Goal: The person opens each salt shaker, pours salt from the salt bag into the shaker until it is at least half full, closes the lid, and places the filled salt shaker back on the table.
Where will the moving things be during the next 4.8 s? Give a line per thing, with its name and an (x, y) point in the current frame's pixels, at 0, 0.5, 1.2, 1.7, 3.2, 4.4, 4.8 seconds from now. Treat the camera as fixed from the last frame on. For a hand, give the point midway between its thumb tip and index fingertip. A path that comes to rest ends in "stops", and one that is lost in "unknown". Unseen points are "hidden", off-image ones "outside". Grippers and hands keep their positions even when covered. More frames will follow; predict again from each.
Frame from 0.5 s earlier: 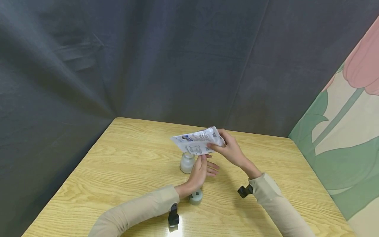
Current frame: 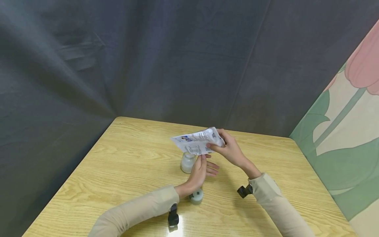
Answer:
white printed salt bag: (198, 142) (199, 142) (198, 142) (202, 144) (216, 146) (218, 152) (221, 154)
right hand: (213, 140) (213, 140) (213, 141) (215, 143) (229, 154) (231, 159) (231, 161)

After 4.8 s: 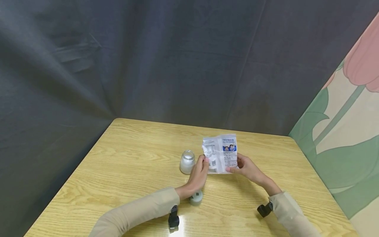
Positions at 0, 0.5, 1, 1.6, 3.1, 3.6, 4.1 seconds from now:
white printed salt bag: (220, 154) (225, 157) (229, 160) (227, 162) (225, 157) stops
left hand: (213, 158) (217, 158) (220, 160) (219, 163) (214, 161) (212, 159) (210, 156)
right hand: (231, 161) (231, 164) (232, 168) (233, 167) (242, 161) (243, 162) (232, 167)

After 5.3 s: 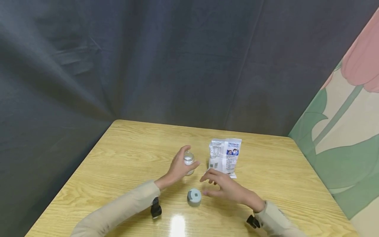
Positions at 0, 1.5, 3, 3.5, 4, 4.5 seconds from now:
pale blue shaker lid: (194, 197) (194, 195) (196, 161) (192, 155) (189, 154) (188, 155)
right hand: (206, 187) (195, 195) (199, 160) (196, 154) (192, 152) (191, 153)

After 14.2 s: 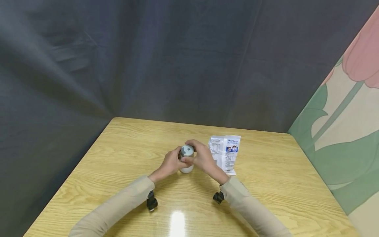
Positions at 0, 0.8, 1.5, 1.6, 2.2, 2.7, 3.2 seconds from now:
right hand: (188, 151) (189, 151) (188, 151) (189, 151) (190, 152) (196, 152) (201, 153)

